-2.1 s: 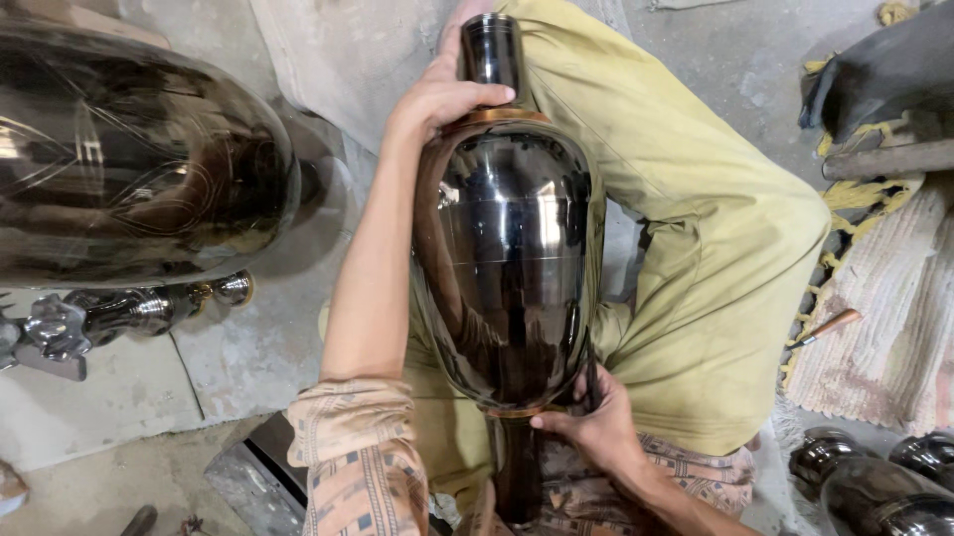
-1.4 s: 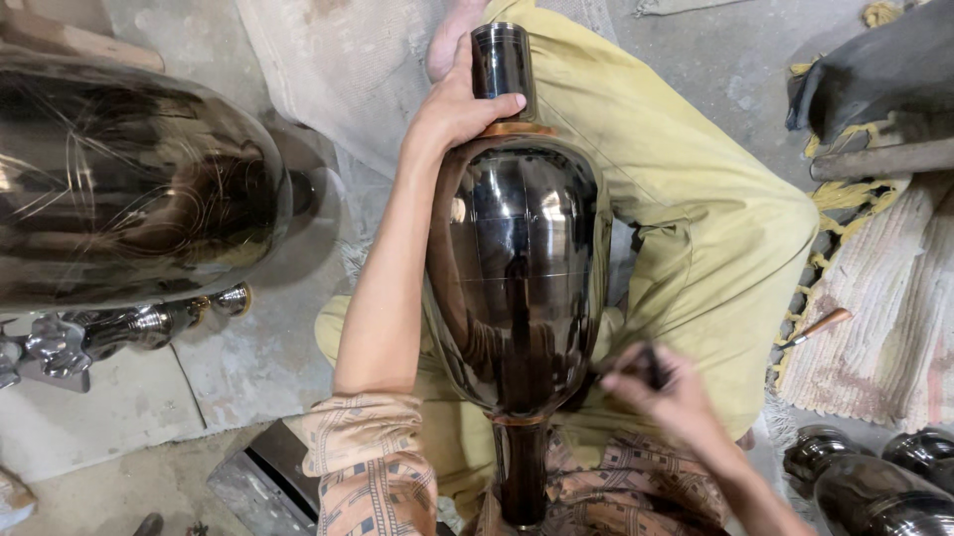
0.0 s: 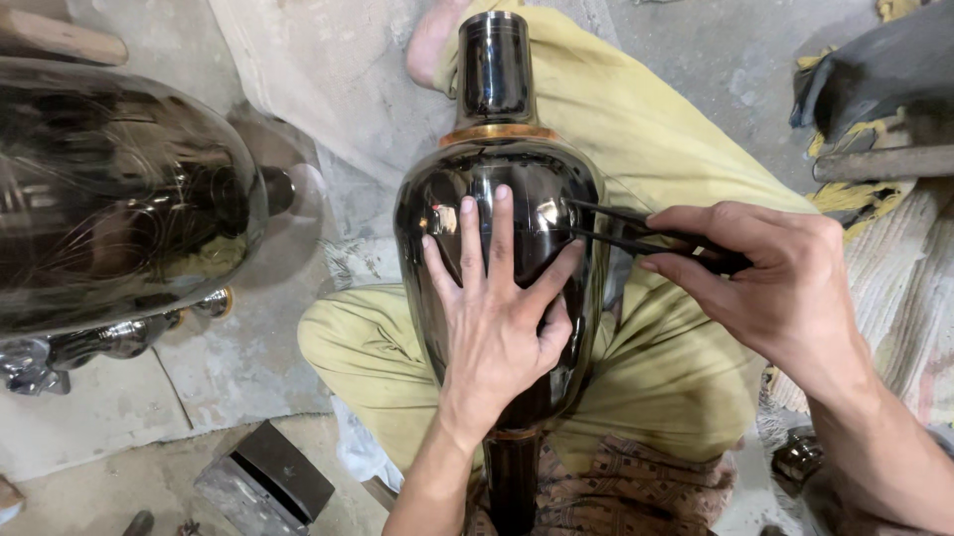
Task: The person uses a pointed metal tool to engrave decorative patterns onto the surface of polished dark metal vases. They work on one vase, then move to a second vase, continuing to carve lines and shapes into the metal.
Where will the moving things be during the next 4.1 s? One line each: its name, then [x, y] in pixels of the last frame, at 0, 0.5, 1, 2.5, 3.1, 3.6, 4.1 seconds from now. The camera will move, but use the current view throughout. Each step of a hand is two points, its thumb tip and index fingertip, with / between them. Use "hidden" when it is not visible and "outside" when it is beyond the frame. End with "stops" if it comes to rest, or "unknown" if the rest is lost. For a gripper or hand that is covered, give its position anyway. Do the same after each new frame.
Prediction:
dark metal divider compass: [666, 241] [679, 239] [661, 240] [653, 237] [638, 234] [603, 242] [589, 244]
left hand: [559, 305]/[577, 247] [559, 307]/[579, 238] [559, 305]/[578, 239] [560, 305]/[578, 237] [540, 301]/[531, 260] [518, 298]/[501, 252] [523, 296]/[504, 247]
right hand: [654, 261]/[661, 217] [667, 258]/[674, 213] [664, 251]/[658, 215] [654, 247]/[654, 213] [648, 254]/[633, 213] [651, 264]/[585, 229] [628, 271]/[587, 232]

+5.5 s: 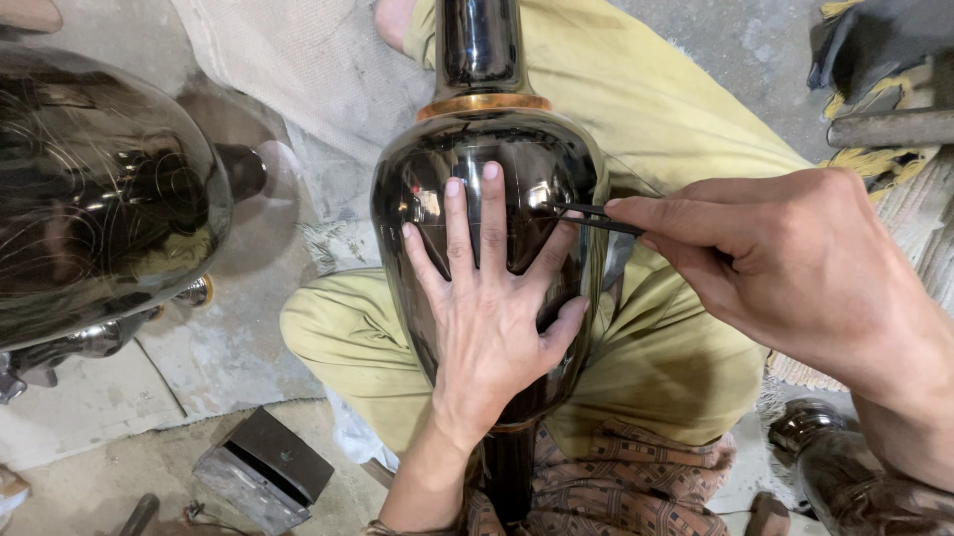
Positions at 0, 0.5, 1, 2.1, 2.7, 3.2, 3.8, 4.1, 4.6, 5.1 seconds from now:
dark metal divider compass: [635, 223] [615, 219] hidden [601, 245] [608, 242] [592, 213] [567, 194] [554, 185] [587, 175] [593, 175]
left hand: [581, 305]/[577, 219] [582, 302]/[574, 221] [581, 303]/[571, 219] [503, 290]/[498, 259] [505, 290]/[494, 255] [505, 287]/[489, 249] [506, 286]/[491, 251] [508, 288]/[491, 248] [505, 286]/[490, 248] [502, 282]/[488, 244]
right hand: [666, 243]/[621, 208] [672, 236]/[613, 214] [648, 246]/[593, 222] [667, 267]/[604, 241] [691, 265]/[596, 238] [625, 234]/[565, 213] [598, 180]/[609, 193] [619, 155]/[588, 160] [625, 137]/[609, 144] [627, 138]/[621, 151]

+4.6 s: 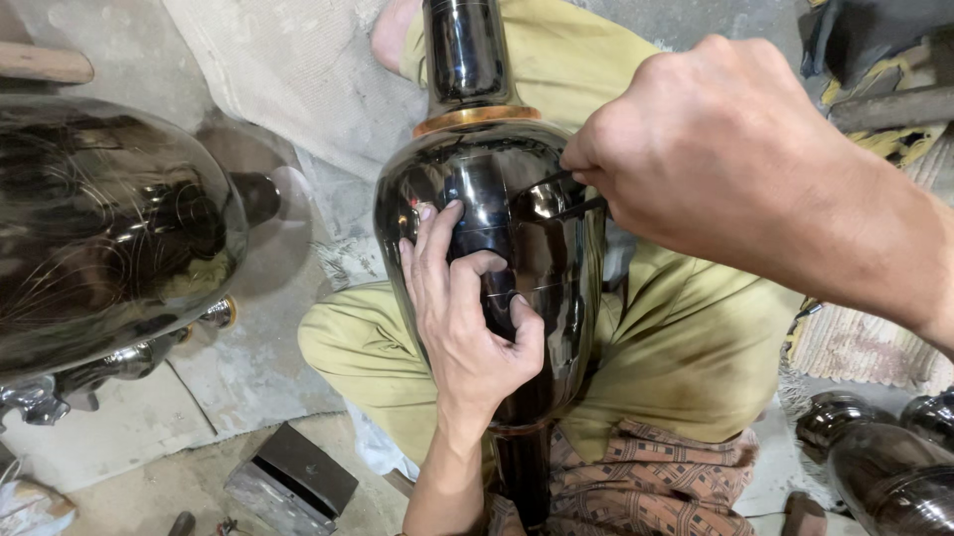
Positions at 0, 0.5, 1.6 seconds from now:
dark metal divider compass: [584, 191] [589, 190] [579, 423]
left hand: [512, 302]/[494, 267] [509, 298]/[493, 263] [456, 34]/outside
right hand: [619, 151]/[603, 158] [621, 152]/[616, 165] [554, 434]/[545, 422]

